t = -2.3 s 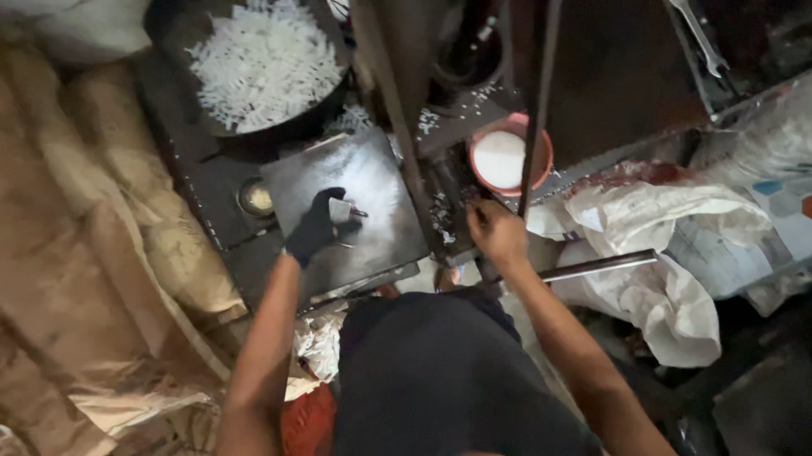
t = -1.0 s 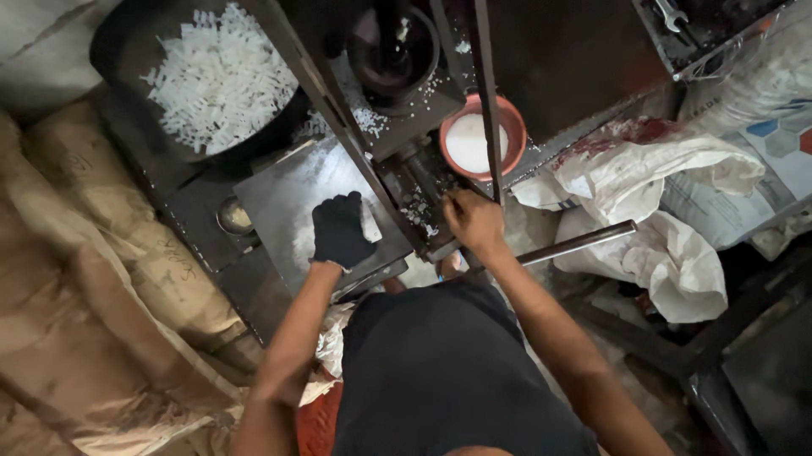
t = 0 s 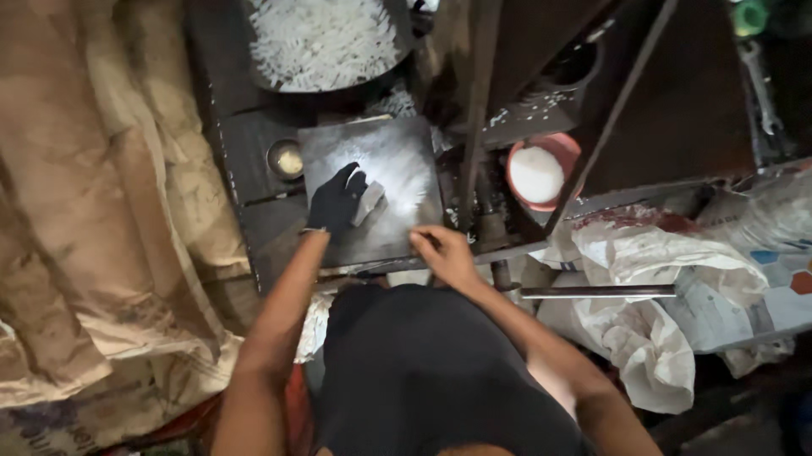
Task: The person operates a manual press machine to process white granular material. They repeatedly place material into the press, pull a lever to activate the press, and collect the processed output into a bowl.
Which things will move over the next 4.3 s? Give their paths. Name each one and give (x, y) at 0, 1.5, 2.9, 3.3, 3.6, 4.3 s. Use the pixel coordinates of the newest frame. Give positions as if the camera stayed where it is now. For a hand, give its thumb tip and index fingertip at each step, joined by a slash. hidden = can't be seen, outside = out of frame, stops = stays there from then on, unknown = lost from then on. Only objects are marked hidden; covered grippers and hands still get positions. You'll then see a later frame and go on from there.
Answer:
flat steel mold plate: hidden hidden hidden (434, 170) (400, 207) (376, 206)
left hand: (363, 177)/(356, 163) (339, 226)/(322, 199) (450, 160)/(440, 137) (439, 176)/(430, 166) (399, 225)/(389, 212) (373, 225)/(348, 196)
right hand: (414, 239)/(414, 232) (399, 194)/(396, 199) (504, 211)/(509, 212) (499, 217)/(502, 214) (431, 243)/(433, 219) (389, 219)/(392, 203)

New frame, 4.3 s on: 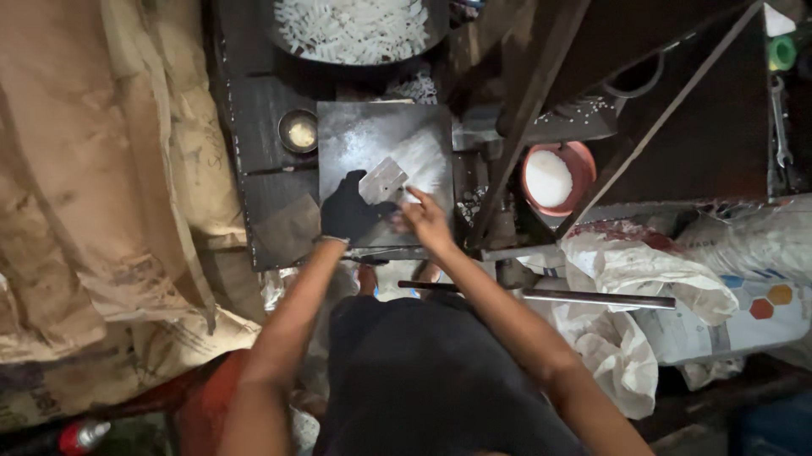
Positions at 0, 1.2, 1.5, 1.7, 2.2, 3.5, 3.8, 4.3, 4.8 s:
steel mold block with pins: (379, 180) (481, 116) (487, 117) (483, 129) (475, 156) stops
steel T-bar screw handle: (523, 294) (523, 294) (523, 294) (523, 294) (505, 301) (501, 287) (498, 294) (510, 304) (510, 304)
left hand: (387, 208)/(364, 174) (478, 135)/(469, 112) (489, 130)/(482, 106) (476, 141)/(475, 132) (387, 235)/(392, 228) (413, 305)/(399, 290) (418, 316)/(405, 305) (485, 245)/(476, 218) (491, 217)/(492, 223)
right hand: (404, 204)/(407, 188) (521, 209)/(524, 209) (523, 209)/(524, 210) (527, 205)/(529, 207) (547, 286)/(550, 280) (636, 245)/(618, 250) (625, 252)/(604, 257) outside outside

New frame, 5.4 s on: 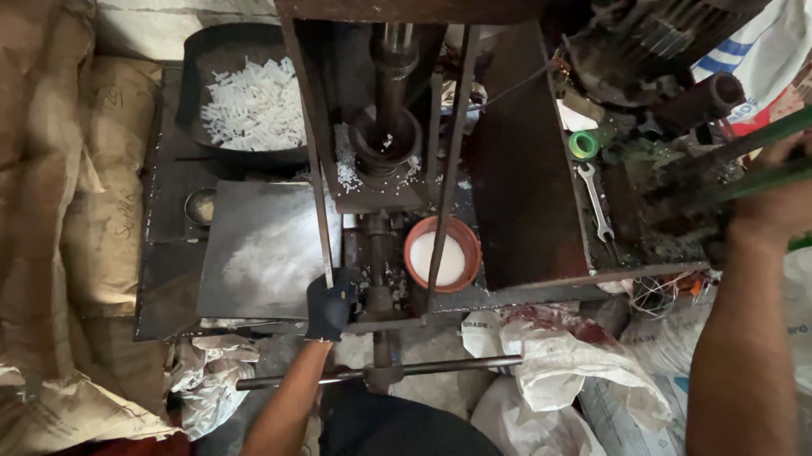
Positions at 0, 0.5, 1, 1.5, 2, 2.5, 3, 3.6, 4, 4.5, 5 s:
steel T-bar screw handle: (383, 372) (383, 372) (383, 372) (383, 372) (383, 372) (383, 372) (383, 372) (387, 363) (395, 365) (393, 358) (396, 368)
long green press lever: (766, 181) (747, 193) (746, 195) (743, 196) (753, 190) (776, 147) (748, 161) (748, 161) hidden hidden hidden
left hand: (347, 272)/(353, 284) (346, 274)/(354, 280) (346, 270)/(354, 280) (348, 268)/(356, 277) (348, 266)/(357, 273) (349, 263)/(355, 278) (336, 300)/(328, 288) (294, 375)/(283, 374) (294, 376)/(285, 372) (313, 362)/(318, 354) (261, 283)/(269, 282)
right hand: (790, 146)/(774, 156) (773, 152)/(771, 159) (758, 163)/(758, 173) (746, 166)/(752, 177) (747, 171)/(759, 184) (728, 149)/(754, 157) (775, 214)/(770, 236) (628, 302)/(638, 289) (541, 335)/(526, 339) (377, 386)/(375, 394) (258, 348)/(277, 337)

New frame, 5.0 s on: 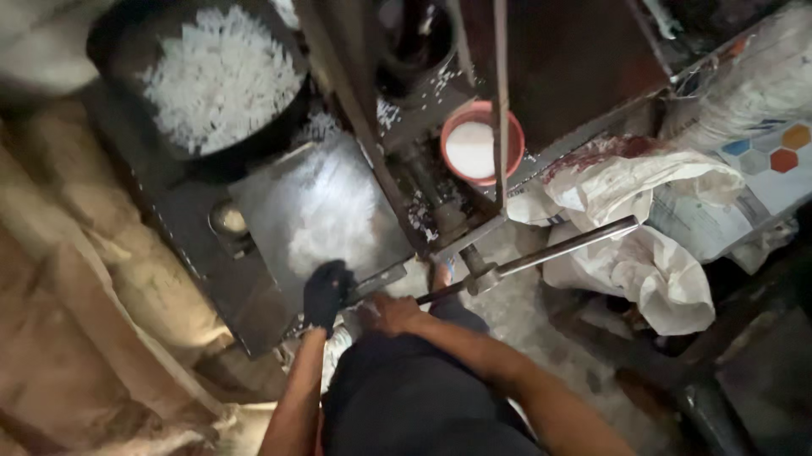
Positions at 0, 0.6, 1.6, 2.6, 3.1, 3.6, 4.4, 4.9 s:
flat steel mold plate: hidden hidden (357, 238) (341, 238) (339, 240) (357, 250) hidden hidden
left hand: (340, 271)/(345, 266) (404, 166)/(382, 153) (352, 250)/(316, 234) (346, 239)/(303, 234) (306, 296)/(310, 290) (363, 299)/(341, 270) (395, 167)/(390, 160) (344, 252)/(315, 207)
right hand: (369, 324)/(375, 307) (448, 121)/(443, 123) (426, 138)/(425, 130) (465, 136)/(470, 132) (324, 262)/(345, 207) (353, 274)/(359, 217) (459, 206)/(463, 203) (454, 206)/(461, 209)

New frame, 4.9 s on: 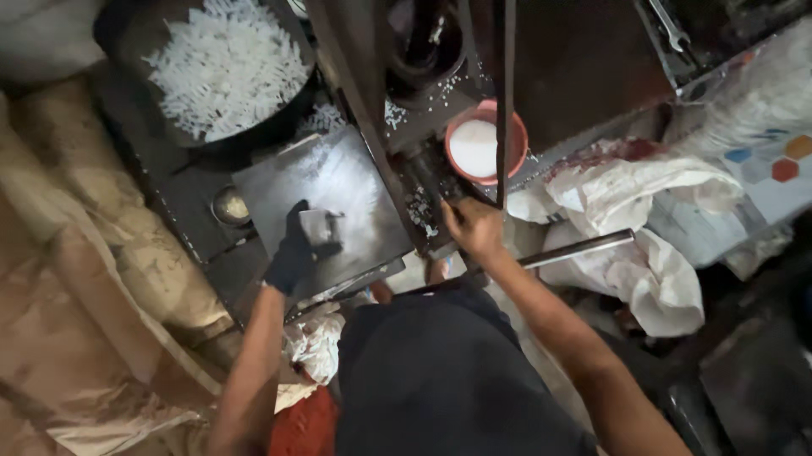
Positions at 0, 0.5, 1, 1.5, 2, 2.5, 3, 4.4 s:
steel mold block with pins: (318, 227) (341, 239) (363, 226) (369, 224) (320, 239) (326, 234) (320, 234) (316, 250)
left hand: (335, 248)/(304, 203) (319, 225)/(332, 219) (380, 253)/(353, 194) (374, 245)/(363, 200) (301, 217)/(299, 209) (298, 214)/(302, 218) (286, 238)/(286, 227) (327, 262)/(309, 259)
right hand: (444, 202)/(451, 205) (445, 201)/(459, 214) (447, 204)/(459, 214) (447, 207)/(454, 209) (359, 254)/(359, 251) (347, 241)/(347, 247) (372, 246)/(369, 254) (320, 239)/(299, 233)

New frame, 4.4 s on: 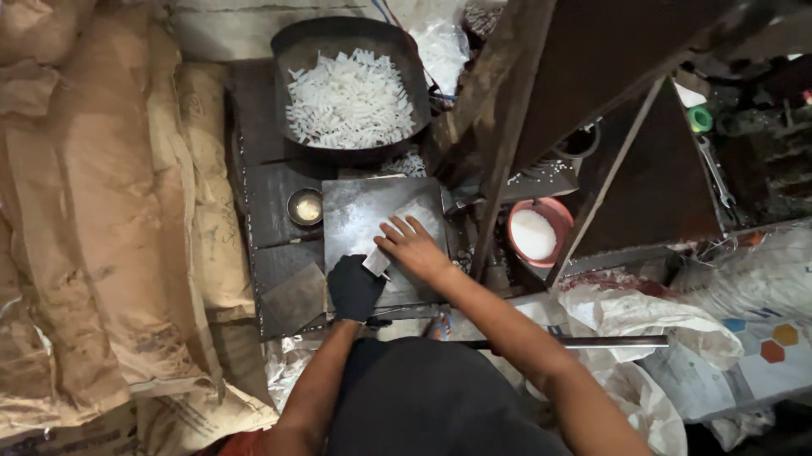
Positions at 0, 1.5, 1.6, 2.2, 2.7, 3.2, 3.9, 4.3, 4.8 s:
steel mold block with pins: (378, 260) (395, 253) stops
left hand: (384, 274)/(369, 265) (365, 238)/(372, 230) (373, 226)/(377, 219) (387, 206)/(387, 209) (389, 207)/(390, 208) (387, 200)/(386, 205) (389, 205)/(390, 206) (391, 207)/(392, 207) (388, 203)/(390, 197)
right hand: (393, 250)/(378, 237) (500, 272)/(489, 280) (464, 264)/(456, 274) (386, 124)/(386, 121) (367, 154)/(379, 136) (375, 153)/(376, 136) (344, 130)/(345, 116) (399, 105)/(397, 112) (436, 182)/(419, 192)

